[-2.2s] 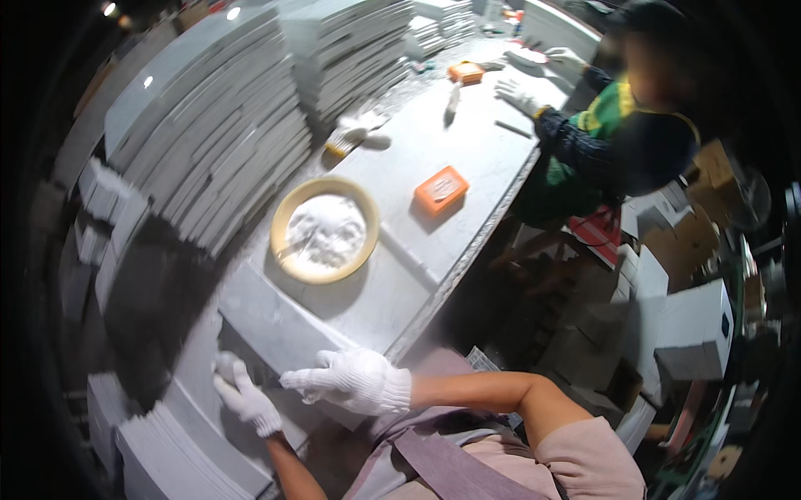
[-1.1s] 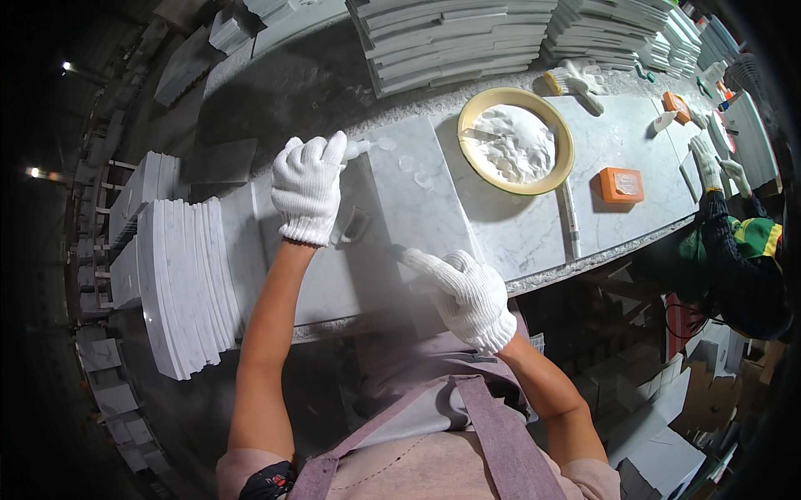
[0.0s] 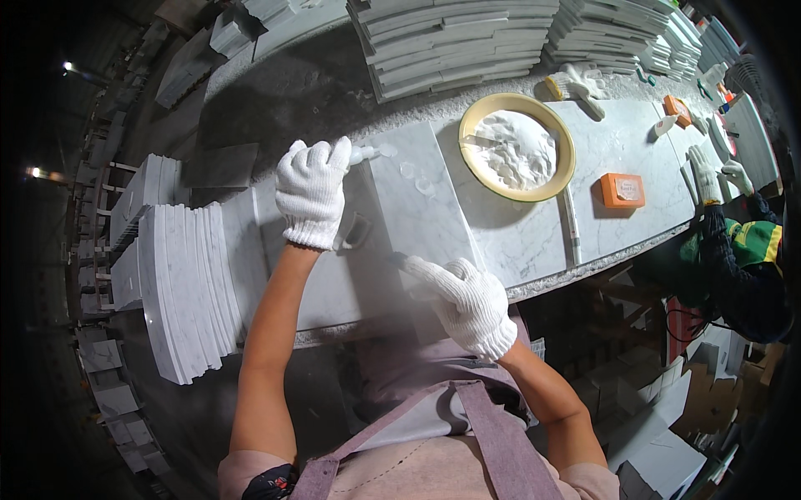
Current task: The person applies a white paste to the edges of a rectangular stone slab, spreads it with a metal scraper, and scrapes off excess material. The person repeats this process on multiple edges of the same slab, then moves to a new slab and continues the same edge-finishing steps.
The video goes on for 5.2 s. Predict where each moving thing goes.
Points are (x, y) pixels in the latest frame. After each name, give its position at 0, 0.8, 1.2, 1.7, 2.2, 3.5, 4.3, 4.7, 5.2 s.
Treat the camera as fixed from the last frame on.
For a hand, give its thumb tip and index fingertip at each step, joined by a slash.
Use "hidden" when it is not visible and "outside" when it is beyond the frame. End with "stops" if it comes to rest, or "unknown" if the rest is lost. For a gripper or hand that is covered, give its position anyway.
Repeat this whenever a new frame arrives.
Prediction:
small translucent glue bottle with red label: (349, 157) (350, 159) (347, 163) (288, 179) (297, 174) stops
dark metal scraper blade: (402, 261) (401, 262) (403, 263) (450, 280) (453, 331) (407, 297) (405, 294) (428, 292) (473, 271)
left hand: (342, 158)/(342, 143) (341, 162)/(341, 154) (341, 175)/(339, 146) (299, 185)/(284, 182) (310, 176)/(295, 175) (398, 155)/(384, 128) (374, 147)/(373, 137) (380, 158)/(377, 144) (431, 289)/(432, 252)
right hand: (425, 292)/(405, 262) (428, 296)/(406, 263) (433, 295)/(409, 260) (465, 317)/(467, 264) (486, 342)/(469, 319) (427, 313)/(427, 293) (427, 310)/(431, 287) (447, 310)/(447, 289) (480, 290)/(483, 269)

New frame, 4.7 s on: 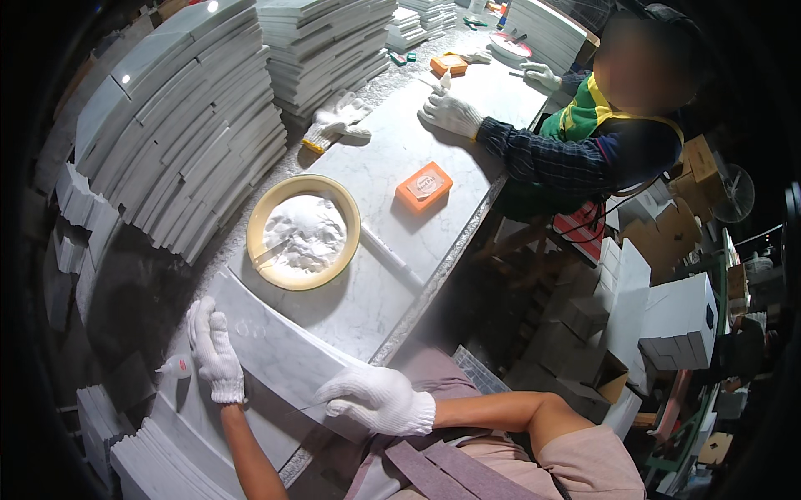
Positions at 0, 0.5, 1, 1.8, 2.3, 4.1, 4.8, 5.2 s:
dark metal scraper blade: (310, 405) (328, 367) (317, 340) (280, 323) (269, 325) (241, 332) (240, 314) (239, 312)
left hand: (216, 317)/(209, 303) (314, 399)/(292, 373) (325, 407)/(317, 380) (300, 387)/(285, 368) (305, 386)/(289, 365) (297, 381)/(268, 364) stops
right hand: (336, 407)/(323, 393) (346, 377)/(335, 360) (343, 361)/(341, 343) (307, 351)/(287, 319) (294, 356)/(270, 314) (266, 356)/(250, 320) (250, 338)/(240, 306) (250, 334)/(240, 304)

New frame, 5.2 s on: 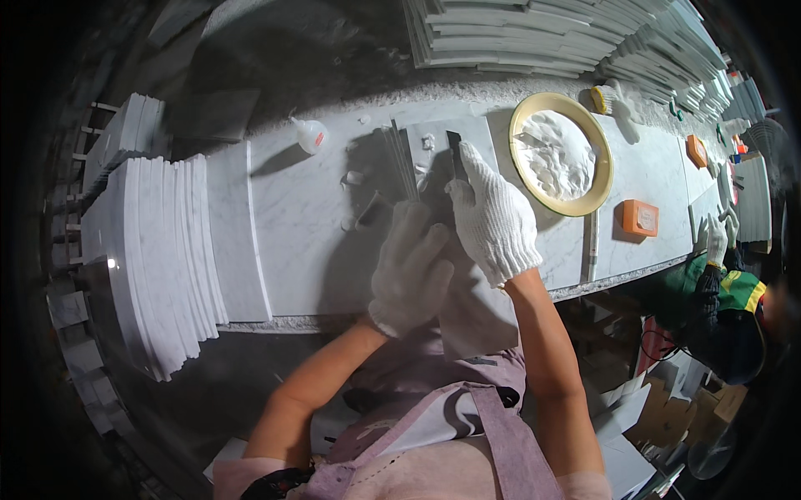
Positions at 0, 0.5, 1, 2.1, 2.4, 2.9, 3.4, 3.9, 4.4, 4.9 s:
dark metal scraper blade: (456, 152) (498, 177) (548, 275) (560, 270) (555, 271) (555, 256) (484, 139) (466, 138) (450, 126) (440, 136)
left hand: (444, 263)/(446, 227) (437, 255)/(435, 227) (467, 228)/(475, 185) (484, 351)/(500, 314) (459, 204)/(465, 166) (471, 295)/(465, 257) (455, 302)/(450, 272) stops
right hand: (451, 182)/(459, 147) (504, 218)/(512, 170) (542, 309)/(555, 268) (550, 303)/(565, 275) (547, 302)/(561, 276) (547, 289)/(556, 262) (502, 172)/(497, 144) (493, 163)/(483, 138) (489, 152)/(469, 131) (495, 156)/(482, 139)

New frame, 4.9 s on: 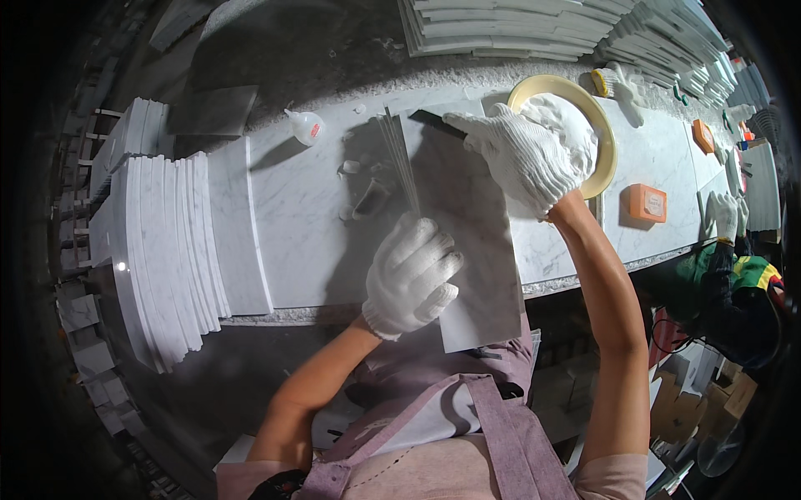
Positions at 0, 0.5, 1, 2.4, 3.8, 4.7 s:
dark metal scraper blade: (437, 122) (434, 128) (431, 107) (425, 113) (553, 194) (500, 237)
left hand: (455, 287)/(454, 259) (454, 285)/(454, 260) (455, 284)/(453, 259) (453, 283)/(449, 258) (504, 304)/(506, 259) (492, 281)/(490, 271)
right hand: (493, 140)/(480, 124) (482, 142)/(477, 134) (479, 124)/(465, 119) (471, 126)/(448, 114) (555, 249)/(556, 204) (557, 175)/(568, 150)

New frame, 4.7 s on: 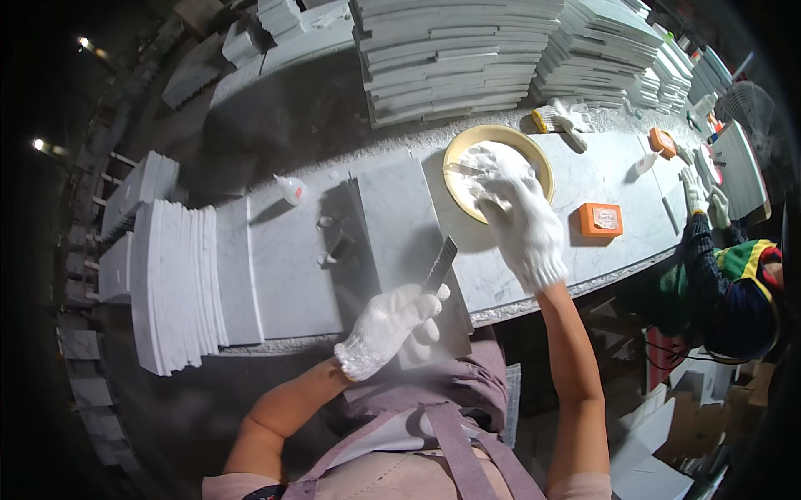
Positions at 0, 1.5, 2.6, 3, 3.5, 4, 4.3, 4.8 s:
dark metal scraper blade: (441, 265) (444, 286) (435, 294) (451, 280) (449, 285) (453, 282) (484, 274) (451, 300)
silver metal paste blade: (467, 170) (432, 306) (430, 294) (432, 298) (434, 295) (434, 293) (441, 292) (440, 301)
left hand: (433, 300)/(439, 297) (429, 325)/(429, 331) (426, 320)/(422, 322) (425, 323)/(422, 325) (424, 323)/(423, 325) (415, 318)/(417, 316) (402, 316)/(411, 292) (405, 321)/(413, 297)
right hand: (487, 207)/(494, 184) (467, 317)/(456, 290) (461, 324)/(451, 297) (470, 310)/(455, 284) (472, 317)/(456, 292) (470, 319)/(461, 292) (489, 315)/(482, 283) (474, 336)/(465, 311)

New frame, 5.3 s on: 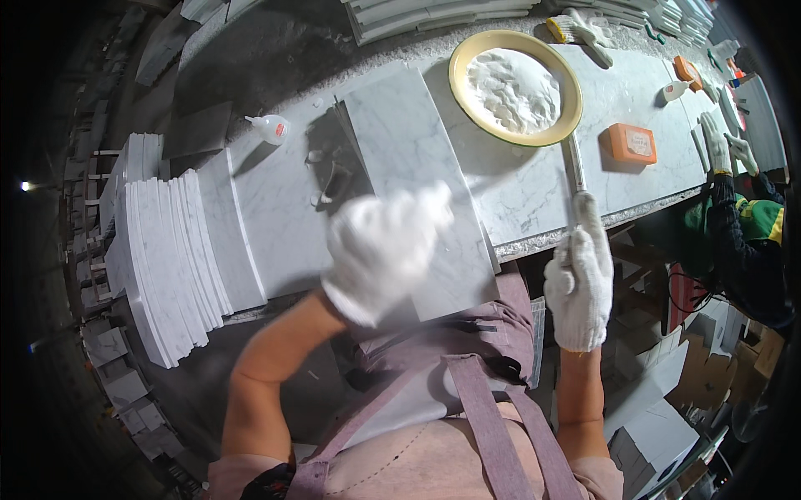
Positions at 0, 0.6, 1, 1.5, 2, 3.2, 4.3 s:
dark metal scraper blade: (578, 200) (539, 234) (550, 236) (562, 238) (574, 240) (507, 196) (514, 198)
silver metal paste blade: (461, 171) (461, 98) (460, 58) stops
left hand: (421, 215)/(436, 191) (456, 50)/(440, 43) (407, 103)/(413, 77) (489, 311)/(529, 289) (413, 196)/(408, 151) (444, 279)/(453, 261) (463, 275)/(469, 261)
right hand: (574, 239)/(574, 204) (566, 267)/(556, 238) (532, 299)/(502, 283) (531, 313)/(495, 296) (573, 273)/(584, 226) (504, 220)/(509, 210) (509, 227)/(507, 214)

